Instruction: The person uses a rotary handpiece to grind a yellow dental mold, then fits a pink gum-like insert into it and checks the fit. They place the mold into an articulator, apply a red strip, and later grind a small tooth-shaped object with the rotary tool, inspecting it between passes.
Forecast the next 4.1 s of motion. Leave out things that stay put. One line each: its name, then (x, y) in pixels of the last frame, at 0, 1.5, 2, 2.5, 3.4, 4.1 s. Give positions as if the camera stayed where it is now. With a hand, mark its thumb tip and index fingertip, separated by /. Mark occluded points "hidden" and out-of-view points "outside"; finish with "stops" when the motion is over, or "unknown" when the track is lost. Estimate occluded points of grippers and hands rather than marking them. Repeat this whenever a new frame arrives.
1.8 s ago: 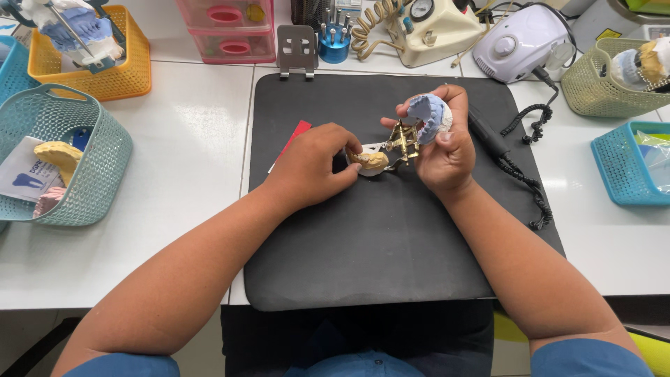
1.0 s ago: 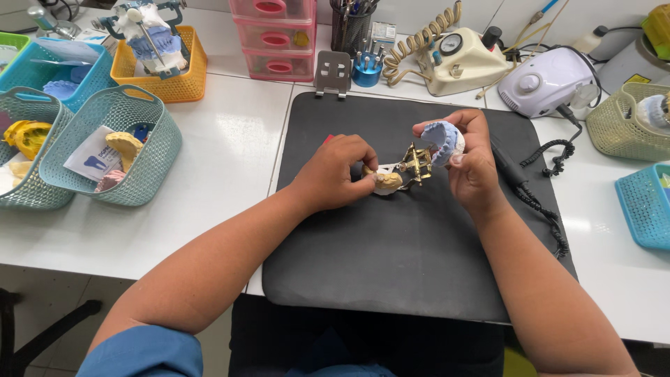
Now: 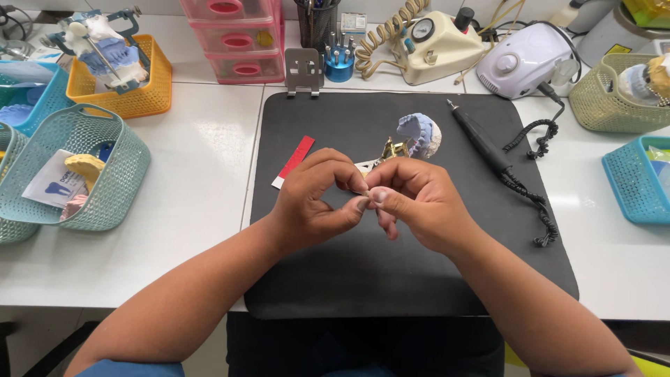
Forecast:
small brass articulator with blue and yellow dental casts: (396, 150) (388, 132) stops
small tooth-shaped dental crown: (367, 195) (355, 161) (367, 157) (372, 166) (361, 211) (284, 115)
black rotary handpiece with coiled cord: (478, 137) hidden hidden hidden (409, 206) (505, 105)
left hand: (365, 202)/(358, 186) (355, 163)/(356, 161) (368, 162)/(370, 151) (370, 176)/(371, 169) (358, 220)/(356, 212) (291, 111)/(288, 112)
right hand: (378, 191)/(369, 188) (397, 139)/(419, 78) unknown

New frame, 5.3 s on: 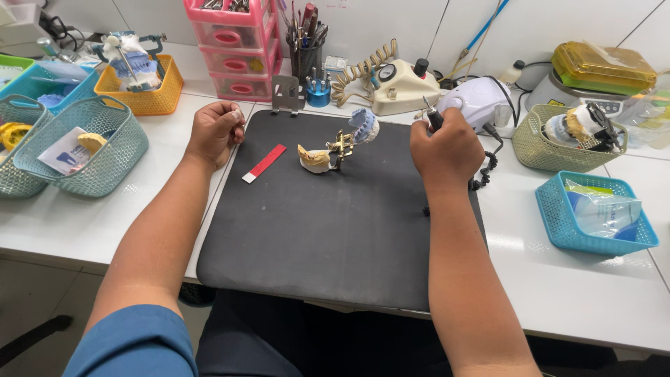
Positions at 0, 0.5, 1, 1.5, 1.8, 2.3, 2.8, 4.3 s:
small tooth-shaped dental crown: (238, 111) (267, 137) (305, 205) (303, 207) (305, 210) stops
black rotary handpiece with coiled cord: (439, 127) (450, 113) (328, 191) (345, 199) (345, 206) stops
left hand: (253, 94)/(252, 96) (275, 135)/(272, 132) (300, 213)/(299, 206) (301, 214)/(299, 205) (302, 216)/(300, 209) stops
right hand: (425, 121)/(437, 128) (439, 106)/(444, 104) (310, 198)/(316, 188) (299, 220)/(340, 201) (304, 221)/(345, 206) (299, 225)/(346, 212) stops

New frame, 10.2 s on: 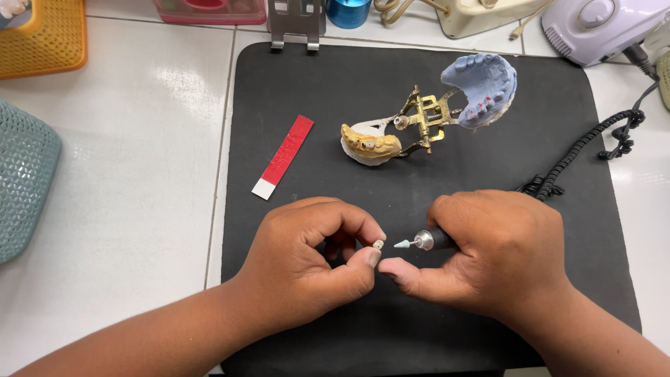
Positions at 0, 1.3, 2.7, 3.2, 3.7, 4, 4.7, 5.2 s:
small tooth-shaped dental crown: (378, 244) (392, 255) (395, 285) (395, 283) (396, 277) stops
black rotary handpiece with coiled cord: (451, 236) (449, 273) (446, 252) (447, 252) (452, 248) (447, 246) stops
left hand: (377, 261)/(374, 244) (386, 257)/(390, 255) (387, 295)/(386, 293) (386, 292)/(386, 290) (388, 286)/(390, 283) stops
right hand: (383, 266)/(447, 236) (397, 261)/(410, 245) (382, 290)/(464, 251) (382, 288)/(463, 250) (387, 280)/(459, 245) (384, 281)/(457, 246) stops

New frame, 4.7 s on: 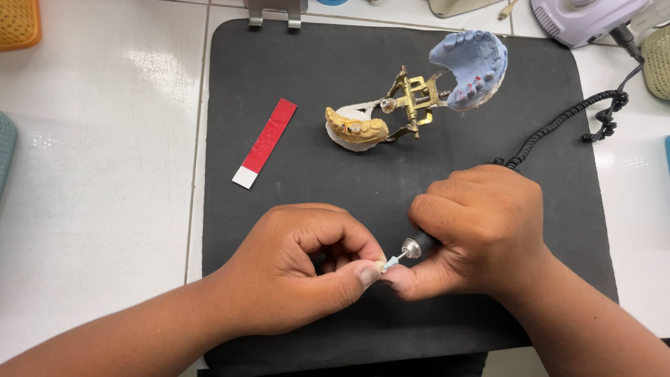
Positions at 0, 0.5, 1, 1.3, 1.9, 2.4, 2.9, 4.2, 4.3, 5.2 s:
small tooth-shaped dental crown: (380, 266) (379, 265) (372, 246) (372, 245) (370, 242) (371, 243) (370, 240) (380, 230) (381, 219) (375, 213)
black rotary handpiece with coiled cord: (432, 235) (430, 235) (431, 226) (429, 227) (427, 226) (427, 227) (425, 228) (433, 251) (436, 237) (435, 225)
left hand: (373, 274)/(372, 272) (372, 274)/(370, 269) (364, 258)/(361, 252) (364, 258)/(361, 252) (363, 253)/(358, 248) (364, 253)/(359, 248) (362, 252)/(357, 247) (371, 239)/(374, 233) (370, 239)/(375, 223) (367, 221)/(377, 211)
right hand: (368, 273)/(443, 235) (369, 273)/(444, 235) (370, 244)/(434, 225) (366, 248)/(432, 226) (367, 246)/(434, 227) (370, 245)/(433, 227) (373, 246)/(433, 229) (390, 236)/(397, 223) (390, 227)/(394, 211) (382, 234)/(383, 212)

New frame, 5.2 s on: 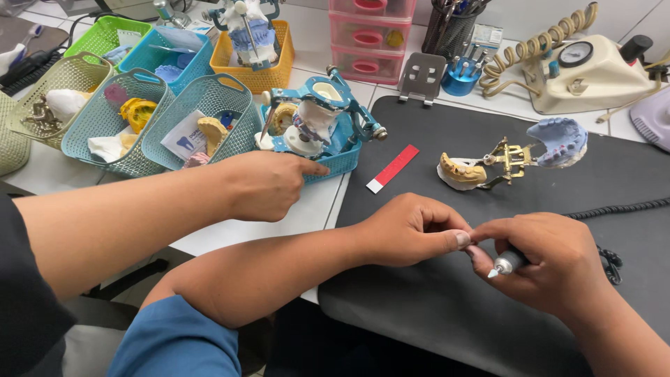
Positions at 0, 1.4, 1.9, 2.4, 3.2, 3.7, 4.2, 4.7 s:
small tooth-shaped dental crown: (470, 238) (474, 235) (475, 249) (478, 257) (485, 249) (483, 248) (468, 250) (461, 258)
black rotary handpiece with coiled cord: (520, 254) (522, 250) (522, 262) (527, 274) (536, 263) (533, 263) (529, 251) (514, 258)
left hand: (463, 241)/(471, 241) (466, 242)/(471, 237) (466, 255)/(470, 252) (468, 263)/(472, 261) (474, 255)/(476, 252) (472, 255)/(477, 253) (462, 255)/(461, 252) (456, 267)/(452, 260)
right hand: (472, 255)/(478, 235) (475, 249)/(483, 232) (478, 262)/(487, 245) (483, 268)/(489, 248) (489, 262)/(492, 240) (488, 264)/(492, 243) (477, 261)/(504, 245) (466, 264)/(517, 260)

